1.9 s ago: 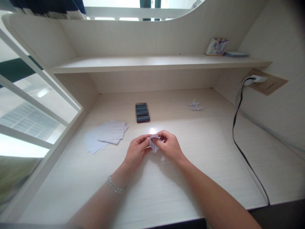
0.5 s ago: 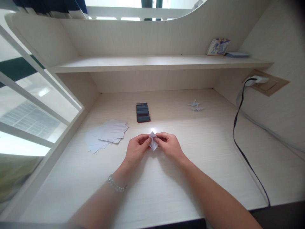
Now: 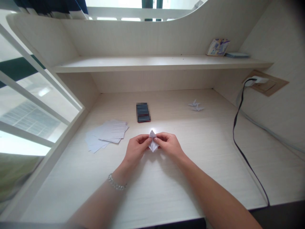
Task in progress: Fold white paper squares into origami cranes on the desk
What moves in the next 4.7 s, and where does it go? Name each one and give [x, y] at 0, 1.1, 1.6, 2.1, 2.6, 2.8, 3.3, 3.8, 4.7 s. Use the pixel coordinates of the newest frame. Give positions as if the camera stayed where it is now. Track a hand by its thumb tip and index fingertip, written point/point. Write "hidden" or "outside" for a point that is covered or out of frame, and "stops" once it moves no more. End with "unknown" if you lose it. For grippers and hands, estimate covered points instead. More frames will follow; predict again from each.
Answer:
partly folded white origami paper: [153, 141] [154, 152] [154, 154] [155, 151] [152, 142] [152, 143] [152, 143] [152, 143] [153, 141]
left hand: [153, 140]/[154, 138] [156, 146]/[156, 151] [155, 149]/[155, 154] [155, 147]/[157, 150] [152, 141]/[152, 140] [151, 140]/[149, 140] [150, 140]/[150, 140] [151, 140]/[150, 139] [156, 147]/[153, 135]

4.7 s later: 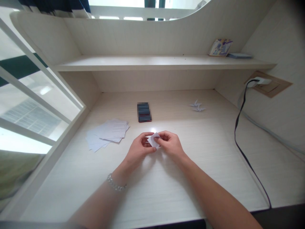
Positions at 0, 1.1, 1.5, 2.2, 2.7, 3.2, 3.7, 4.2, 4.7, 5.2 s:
left hand: [157, 147]/[155, 135] [151, 141]/[152, 139] [152, 141]/[151, 136] [155, 144]/[154, 145] [155, 142]/[156, 145] [155, 147]/[155, 139] [154, 141]/[154, 143] [154, 141]/[154, 143] [154, 142]/[154, 144] [151, 140]/[149, 135]

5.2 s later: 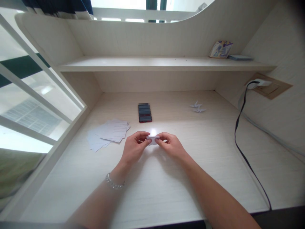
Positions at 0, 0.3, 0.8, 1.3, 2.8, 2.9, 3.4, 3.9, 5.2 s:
left hand: [151, 140]/[150, 135] [149, 137]/[147, 136] [151, 137]/[149, 136] [151, 138]/[150, 134] [154, 144]/[153, 139] [154, 144]/[153, 140] [155, 139]/[155, 139] [151, 143]/[153, 139] [154, 140]/[152, 137]

